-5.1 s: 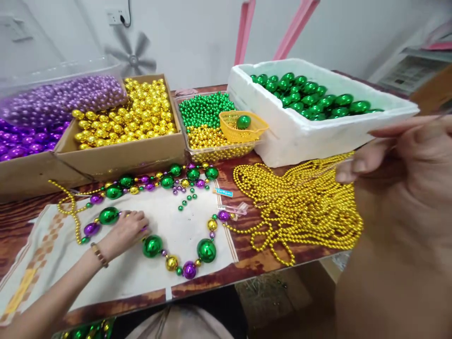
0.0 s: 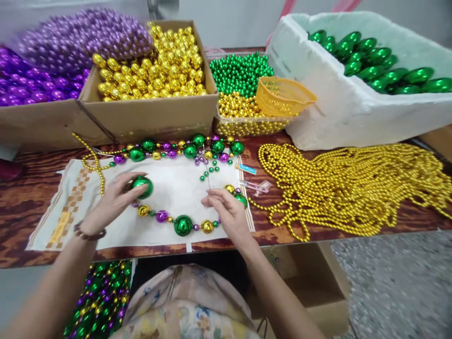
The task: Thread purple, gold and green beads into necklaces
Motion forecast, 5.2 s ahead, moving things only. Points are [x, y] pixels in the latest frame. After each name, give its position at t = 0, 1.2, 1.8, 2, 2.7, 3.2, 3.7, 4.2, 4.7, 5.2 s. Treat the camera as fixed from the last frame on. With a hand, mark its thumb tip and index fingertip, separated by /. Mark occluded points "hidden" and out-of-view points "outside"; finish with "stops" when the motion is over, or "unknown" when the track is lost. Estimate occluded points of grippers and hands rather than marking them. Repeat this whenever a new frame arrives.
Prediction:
long threading needle: [208, 181] [200, 196] [202, 193] [200, 191] [197, 191] [194, 192] [195, 192] [204, 193] [239, 178] [220, 180]
large green bead: [142, 187] [179, 162] [186, 165] [184, 166] [178, 167] [174, 165] [182, 172] [194, 176] [239, 185] [223, 188]
left hand: [148, 186]/[148, 178] [170, 149]/[178, 156] [179, 156]/[187, 151] [179, 160]/[185, 152] [171, 162]/[179, 153] [167, 158]/[175, 153] [177, 165]/[185, 159] [190, 172]/[194, 162] [197, 166]/[201, 166] [199, 159]/[197, 160]
right hand: [211, 195]/[207, 192] [210, 213]/[205, 212] [209, 205]/[204, 205] [206, 200]/[201, 202] [204, 200]/[199, 203] [203, 204]/[198, 207] [200, 198]/[196, 201] [204, 196]/[199, 197] [236, 197]/[232, 202] [226, 200]/[223, 206]

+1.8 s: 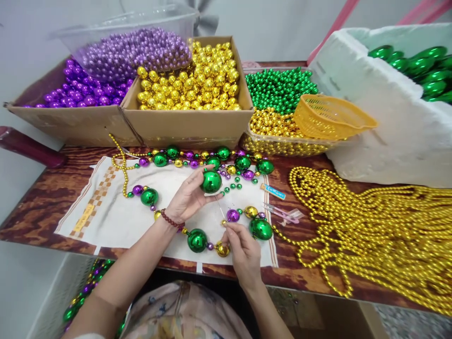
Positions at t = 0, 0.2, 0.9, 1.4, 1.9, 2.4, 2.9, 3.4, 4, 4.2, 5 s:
long threading needle: [222, 213] [221, 211] [217, 210] [214, 210] [215, 210] [225, 213] [268, 204] [244, 203] [218, 200] stops
large green bead: [211, 182] [210, 184] [203, 183] [199, 180] [206, 188] [218, 195] [266, 213] [247, 212] [224, 212] stops
small light purple bead: hidden hidden hidden hidden hidden hidden hidden [224, 171] [205, 171] stops
left hand: [206, 172]/[213, 167] [206, 178]/[212, 168] [197, 178]/[206, 168] [193, 172]/[200, 167] [202, 181]/[210, 175] [215, 191]/[220, 180] [219, 181]/[223, 181] [223, 174]/[220, 175] [203, 168]/[206, 167] [204, 170]/[205, 167] [206, 172]/[207, 168]
right hand: [229, 228]/[223, 227] [227, 222]/[220, 222] [224, 222]/[217, 222] [223, 226]/[216, 227] [220, 218]/[214, 220] [225, 217]/[219, 216] [262, 226]/[256, 231] [250, 227]/[245, 233] [232, 226]/[229, 234] stops

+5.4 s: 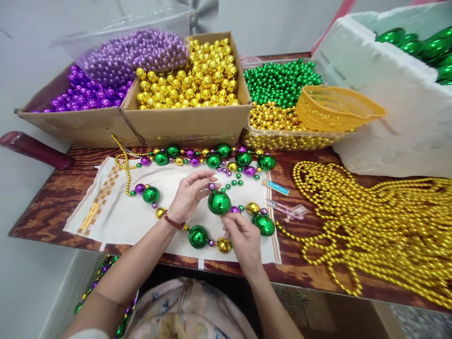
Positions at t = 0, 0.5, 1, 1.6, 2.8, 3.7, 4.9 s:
long threading needle: [221, 206] [229, 195] [323, 169] hidden [431, 124] outside [246, 190]
large green bead: [219, 202] [218, 199] [229, 202] [218, 200] [219, 196] stops
left hand: [213, 179]/[214, 175] [231, 179]/[230, 187] [255, 190]/[246, 202] [221, 182]/[224, 185] [206, 196]/[208, 196] [220, 198]/[218, 182] [214, 111]/[216, 107]
right hand: [224, 216]/[222, 223] [233, 204]/[229, 200] [277, 178]/[272, 180] outside [352, 190]/[345, 192] [369, 190]/[374, 189] [250, 209]/[243, 207]

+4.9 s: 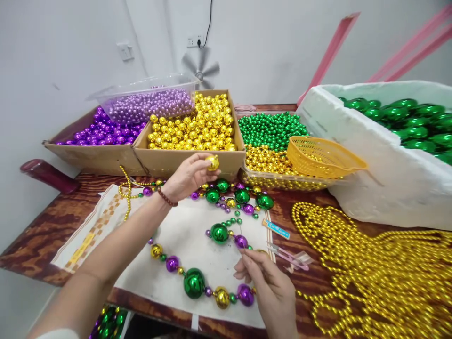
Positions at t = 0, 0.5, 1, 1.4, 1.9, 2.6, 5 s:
long threading needle: [242, 235] [223, 244] [222, 244] [221, 240] [241, 240] [252, 233] hidden
medium gold bead: [213, 163] [205, 197] [205, 200] [210, 213] [240, 243] [252, 256] hidden
left hand: [212, 160]/[213, 156] [201, 193]/[205, 194] [203, 197]/[203, 196] [210, 214]/[211, 204] [226, 230]/[231, 221] [231, 215]/[234, 213] [155, 138]/[158, 136]
right hand: [245, 258]/[238, 254] [232, 267]/[223, 262] [230, 268]/[222, 264] [228, 262]/[221, 258] [245, 259]/[238, 263] [252, 271]/[248, 274] unknown

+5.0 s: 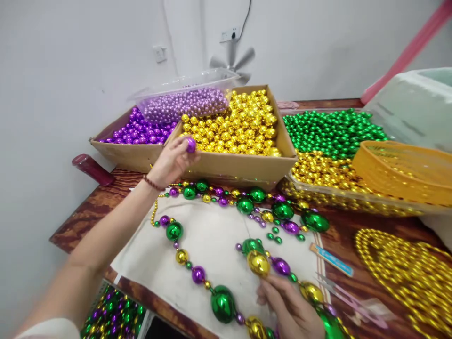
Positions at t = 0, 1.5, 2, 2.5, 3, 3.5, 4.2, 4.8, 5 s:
long threading needle: hidden [259, 262] [282, 290] [293, 293] [281, 248] [258, 251] [274, 245] [351, 226] [336, 222]
medium gold bead: hidden [256, 267] [268, 295] [275, 304] [280, 279] [268, 278] [270, 249] hidden hidden
small green bead: hidden [251, 248] [258, 251] [264, 253] [271, 256] [258, 255] [267, 230] hidden hidden
medium purple bead: [189, 145] [255, 238] [270, 272] [279, 278] [275, 242] [253, 240] [274, 224] hidden hidden
small gold bead: hidden hidden hidden hidden [277, 204] [243, 211] [273, 208] hidden hidden
left hand: [188, 139]/[191, 137] [261, 244]/[262, 227] [303, 229]/[307, 230] [314, 167]/[319, 169] [277, 201]/[284, 198] [243, 208]/[249, 206] [275, 197]/[280, 201] [351, 231]/[328, 240] [335, 229]/[321, 236]

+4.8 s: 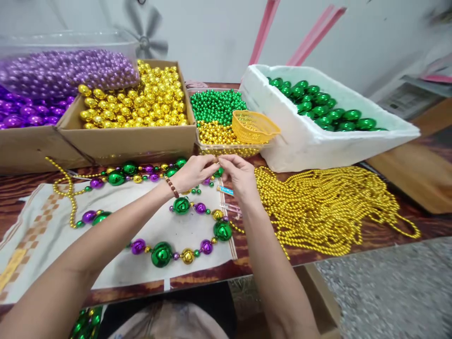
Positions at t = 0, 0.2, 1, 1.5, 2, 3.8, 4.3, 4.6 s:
long threading needle: [220, 161] [216, 162] [215, 157] [191, 164] [221, 131] [161, 208] hidden hidden
large green bead: hidden hidden hidden hidden hidden [309, 98] [259, 118] [158, 167]
left hand: [220, 164]/[213, 174] [216, 166]/[212, 174] [193, 171]/[193, 177] [174, 184]/[175, 187] [149, 194]/[152, 195] [321, 99]/[316, 94] [269, 105]/[260, 112] [155, 164]/[163, 152]
right hand: [219, 157]/[220, 159] [214, 158]/[217, 163] [206, 155]/[208, 161] [192, 154]/[193, 163] [199, 158]/[201, 160] [174, 231]/[172, 224] [184, 222]/[174, 226] [182, 218]/[176, 218]

